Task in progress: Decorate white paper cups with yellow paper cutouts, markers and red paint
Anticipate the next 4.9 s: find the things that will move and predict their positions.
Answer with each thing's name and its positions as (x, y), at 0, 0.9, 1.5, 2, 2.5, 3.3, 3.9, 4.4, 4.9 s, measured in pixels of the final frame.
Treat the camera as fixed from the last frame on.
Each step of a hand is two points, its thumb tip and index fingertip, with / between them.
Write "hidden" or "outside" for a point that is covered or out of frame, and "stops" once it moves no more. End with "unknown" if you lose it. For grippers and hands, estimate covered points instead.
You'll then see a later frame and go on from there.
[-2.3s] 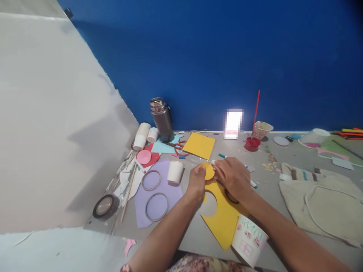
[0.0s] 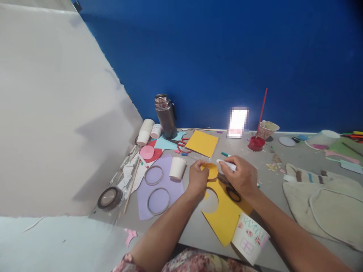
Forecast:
white glue stick: (227, 165) (220, 169) (224, 168) (218, 172) (220, 171) (231, 153) (273, 213) (236, 166) (237, 183)
white paper cup with pink and green drawings: (250, 238) (250, 238) (250, 238) (250, 238) (250, 238) (250, 238) (248, 232) (216, 185) (213, 174)
left hand: (210, 171)/(210, 166) (212, 169)/(217, 170) (212, 169)/(208, 166) (209, 168)/(207, 163) unknown
right hand: (222, 161)/(225, 164) (217, 165)/(220, 168) (220, 163)/(223, 166) (214, 169)/(216, 169) (218, 165)/(220, 169) (229, 155)/(227, 153) (255, 216)/(253, 217) (225, 172)/(232, 177) (226, 178)/(223, 169)

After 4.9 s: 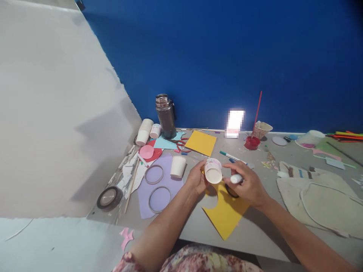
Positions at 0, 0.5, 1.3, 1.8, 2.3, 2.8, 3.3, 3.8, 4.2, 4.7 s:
yellow paper circle: (211, 168) (209, 169) (210, 168) (208, 162) (210, 163) (212, 162) (212, 160) (211, 161) (210, 160) (208, 160)
white glue stick: (236, 179) (244, 172) (244, 165) (242, 180) (235, 185) (234, 186) (250, 168) (246, 172) (240, 181) (223, 194)
white paper cup with pink and green drawings: (213, 171) (226, 167) (223, 166) (225, 166) (224, 167) (224, 168) (229, 166) (226, 167) (226, 168) (221, 169)
left hand: (207, 159)/(212, 162) (208, 158)/(216, 160) (212, 160)/(212, 158) (199, 151)/(211, 155) (204, 154)/(214, 156) (207, 156)/(215, 155) (206, 154)/(212, 153) (210, 157)/(212, 153) (210, 155)/(213, 153) (202, 153)/(212, 153)
right hand: (225, 174)/(223, 166) (226, 174)/(226, 159) (231, 163)/(233, 172) (229, 171)/(235, 180) (226, 174)/(231, 183) (225, 175)/(228, 184) (231, 164)/(235, 175) (227, 168)/(230, 177) (225, 175)/(228, 183) (215, 183)/(217, 184)

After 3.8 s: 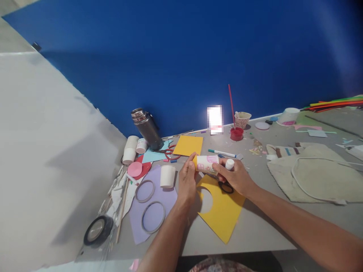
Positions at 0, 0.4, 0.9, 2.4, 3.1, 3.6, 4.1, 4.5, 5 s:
yellow paper circle: (196, 162) (194, 162) (193, 162) (193, 162) (188, 163) (195, 157) (200, 158) (207, 150) (215, 153)
white glue stick: (230, 165) (225, 176) (213, 194) (214, 193) (218, 171) (224, 163) (229, 154) (230, 151) (235, 148)
white paper cup with pink and green drawings: (208, 165) (206, 166) (205, 168) (205, 168) (203, 165) (205, 166) (208, 165) (213, 157) (218, 161)
left hand: (192, 159)/(197, 154) (192, 157)/(196, 154) (184, 157)/(197, 154) (190, 158)/(197, 156) (186, 156)/(189, 152) (192, 159)/(188, 150) (210, 166)/(195, 151) (216, 158)/(201, 143) (212, 162)/(205, 144)
right hand: (210, 165)/(218, 174) (208, 173)/(214, 181) (203, 185)/(206, 185) (205, 182)/(204, 181) (204, 174)/(207, 178) (207, 166)/(208, 169) (215, 155)/(219, 159) (224, 156)/(226, 159) (228, 146)/(224, 147)

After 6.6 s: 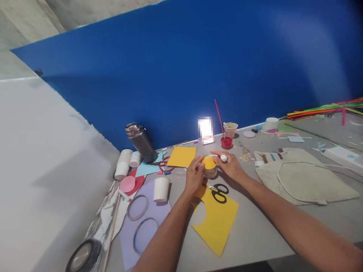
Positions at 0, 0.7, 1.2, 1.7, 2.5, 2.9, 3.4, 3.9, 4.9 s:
yellow paper circle: (209, 162) (208, 162) (209, 163) (209, 162) (209, 162) (205, 159) (185, 160) (191, 162) (195, 164)
white glue stick: (223, 158) (220, 162) (221, 162) (222, 160) (225, 156) (226, 155) (220, 155) (202, 160) (206, 159)
left hand: (203, 163)/(205, 157) (206, 164)/(206, 157) (206, 164)/(206, 157) (210, 165)/(208, 155) (213, 170)/(206, 153) (203, 162)/(205, 155) (186, 156)/(188, 156) (190, 163)/(194, 157) (192, 161)/(196, 157)
right hand: (213, 157)/(209, 154) (211, 162)/(207, 157) (212, 162)/(207, 156) (213, 161)/(208, 156) (216, 159)/(215, 154) (219, 158)/(219, 156) (215, 158)/(215, 155) (202, 163)/(200, 159) (205, 161)/(205, 159)

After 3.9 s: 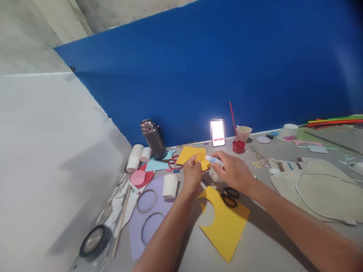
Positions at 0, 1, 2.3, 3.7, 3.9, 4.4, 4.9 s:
yellow paper circle: (202, 162) (206, 164) (210, 163) (208, 166) stops

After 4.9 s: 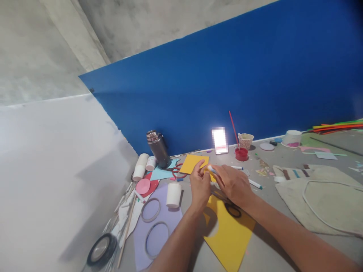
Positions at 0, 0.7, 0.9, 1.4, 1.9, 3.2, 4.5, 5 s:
yellow paper circle: (210, 175) (209, 172) (210, 172) (209, 173) (211, 173) (232, 190) (227, 199) (236, 207)
white glue stick: (213, 170) (216, 171) (215, 170) (213, 172) (221, 167) (215, 160) (230, 161) (217, 166)
left hand: (208, 172)/(205, 160) (203, 172)/(205, 161) (209, 173)/(209, 163) (206, 172)/(214, 170) (206, 173)/(212, 167) (226, 189)/(230, 181) (223, 192)/(226, 186) (234, 200)/(234, 184)
right hand: (215, 173)/(212, 168) (215, 171)/(215, 169) (215, 172)/(214, 169) (214, 174)/(212, 170) (219, 167)/(219, 164) (212, 166)/(213, 164) (226, 166)/(227, 165) (217, 170)/(214, 168)

